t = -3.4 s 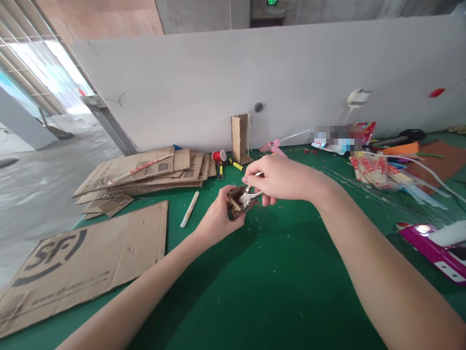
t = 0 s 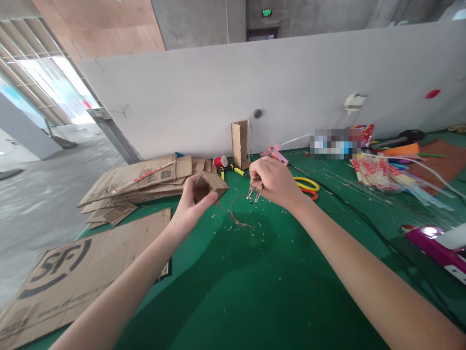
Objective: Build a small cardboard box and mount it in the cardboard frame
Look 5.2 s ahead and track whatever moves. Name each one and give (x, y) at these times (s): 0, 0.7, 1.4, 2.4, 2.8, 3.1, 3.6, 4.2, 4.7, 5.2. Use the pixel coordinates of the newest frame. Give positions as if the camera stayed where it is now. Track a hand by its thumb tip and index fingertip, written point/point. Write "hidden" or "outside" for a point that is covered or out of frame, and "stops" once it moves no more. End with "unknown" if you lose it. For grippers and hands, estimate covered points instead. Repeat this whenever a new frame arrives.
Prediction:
small cardboard box with red string: hidden (204, 181) (206, 182) (203, 179) (203, 182) (202, 182) (207, 183) (213, 190) (219, 197) (213, 191)
metal pliers: (254, 192) (244, 182) (237, 192) (242, 201) (242, 202) (242, 202) (242, 203) (242, 208) (243, 213) (232, 201)
right hand: (259, 179)/(254, 180) (242, 192)/(257, 198) (232, 199)/(253, 211) (231, 199)/(245, 218) (230, 201)/(244, 220) (231, 201)/(244, 219) (230, 202)/(244, 219) (227, 201)/(239, 220) (227, 205)/(239, 221) (231, 191)/(240, 210)

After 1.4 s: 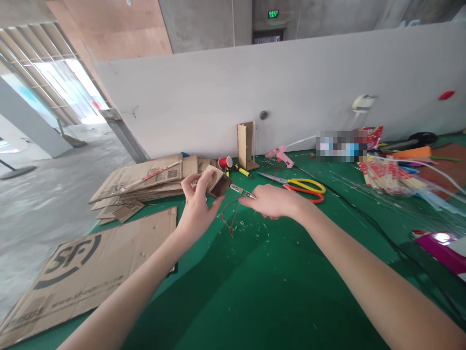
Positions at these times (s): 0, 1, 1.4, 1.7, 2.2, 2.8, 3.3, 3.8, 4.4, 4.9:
small cardboard box with red string: (216, 182) (213, 179) (214, 181) (213, 180) (217, 181) (221, 188) (226, 195) (218, 190) (228, 192) (226, 189)
metal pliers: (244, 193) (249, 201) (249, 202) (249, 202) (249, 203) (248, 208) (249, 212) (238, 201) (248, 206) hidden
left hand: (218, 197)/(214, 171) (218, 194)/(202, 168) (218, 195)/(203, 168) (217, 194)/(202, 167) (221, 196)/(208, 169) (225, 203)/(216, 177) (230, 209)/(222, 186) (225, 203)/(212, 184) (226, 206)/(222, 183) (228, 204)/(220, 183)
right hand: (239, 199)/(259, 211) (238, 199)/(251, 218) (237, 200)/(250, 219) (237, 201)/(251, 219) (237, 202)/(251, 219) (234, 201)/(245, 220) (233, 205)/(245, 221) (238, 191)/(246, 210) (240, 189)/(246, 211) (238, 180)/(243, 196)

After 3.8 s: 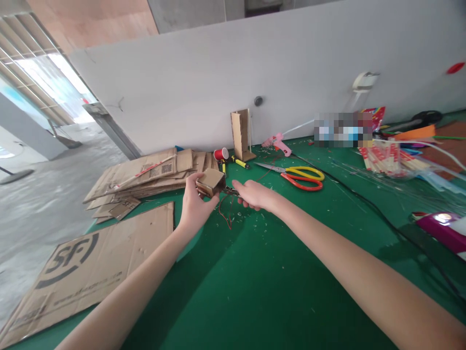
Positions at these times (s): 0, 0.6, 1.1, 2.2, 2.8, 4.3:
small cardboard box with red string: (210, 182) (221, 183) (218, 180) (218, 181) (217, 178) (219, 173)
metal pliers: (232, 193) (243, 197) hidden (235, 184) (237, 183) (249, 185)
left hand: (218, 195)/(204, 176) (220, 198)/(212, 174) (222, 196)/(211, 174) (223, 196)/(210, 177) (221, 193)/(208, 174) (206, 172)/(218, 170)
right hand: (231, 182)/(241, 202) (233, 180)/(241, 202) (232, 170)/(239, 187) (236, 175)/(243, 189) (233, 170)/(240, 192) (256, 187)/(258, 187)

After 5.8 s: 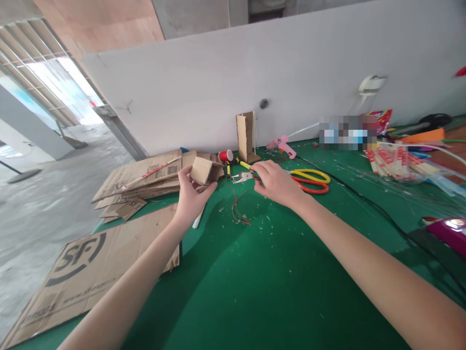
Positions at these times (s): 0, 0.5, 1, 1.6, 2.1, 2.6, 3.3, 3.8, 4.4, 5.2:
small cardboard box with red string: (206, 171) (208, 175) (210, 178) (218, 185) (224, 190) (223, 181) (230, 186) (233, 195) (234, 196) (222, 186)
metal pliers: (245, 177) (240, 180) (238, 181) (241, 186) (243, 189) (241, 189) (246, 190) (249, 192) (250, 192) (240, 182)
left hand: (216, 184)/(196, 170) (220, 186)/(196, 172) (222, 190)/(203, 167) (229, 198)/(217, 179) (234, 203)/(222, 185) (226, 196)/(219, 173) (239, 196)/(221, 182) (238, 193)/(227, 186) (238, 195)/(228, 184) (217, 181)/(212, 170)
right hand: (260, 180)/(249, 171) (250, 183)/(247, 186) (247, 183)/(247, 189) (248, 189)/(251, 198) (248, 190)/(251, 196) (236, 186)/(245, 199) (248, 186)/(251, 197) (256, 187)/(258, 194) (254, 184)/(257, 197) (244, 180)/(253, 198)

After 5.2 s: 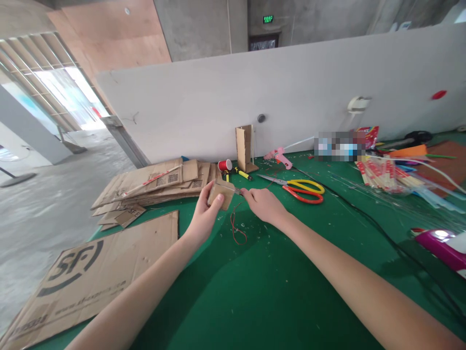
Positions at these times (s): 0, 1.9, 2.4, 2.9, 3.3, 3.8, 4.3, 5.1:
small cardboard box with red string: (221, 195) (231, 223) (231, 223) (231, 223) (232, 229) (289, 144) (241, 149) (229, 159)
metal pliers: (239, 192) (251, 193) stops
tall cardboard frame with stick rails: (245, 149) (249, 143) (246, 141) (185, 114) (191, 175) (231, 211) (231, 212) (223, 221)
left hand: (217, 191)/(212, 181) (256, 148)/(241, 132) (247, 136)/(233, 116) (183, 117)/(144, 75) (185, 163)/(162, 136) (234, 195)/(221, 173) (207, 170)/(210, 148) (211, 168)/(210, 141)

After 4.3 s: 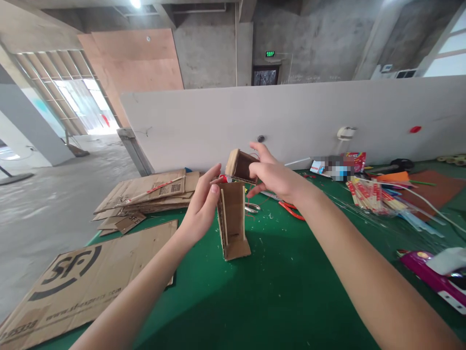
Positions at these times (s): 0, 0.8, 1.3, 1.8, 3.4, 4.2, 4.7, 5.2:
small cardboard box with red string: (242, 166) (232, 174) (233, 174) (236, 174) (234, 173) (233, 174) (256, 164) (283, 156)
tall cardboard frame with stick rails: (233, 220) (226, 227) (231, 224) (233, 228) (227, 255) (225, 252) (228, 238) (236, 182)
left hand: (217, 185)/(219, 166) (221, 183)/(220, 161) (223, 178)/(223, 162) (239, 217)/(221, 163) (218, 173)/(224, 167) (219, 176)/(221, 166) (217, 175)/(226, 183) (217, 157)/(214, 167)
right hand: (248, 173)/(247, 145) (241, 188)/(231, 162) (241, 183)/(233, 162) (245, 181)/(239, 163) (241, 178)/(239, 174) (239, 180)/(239, 177) (267, 159)/(262, 167) (296, 149)/(286, 162)

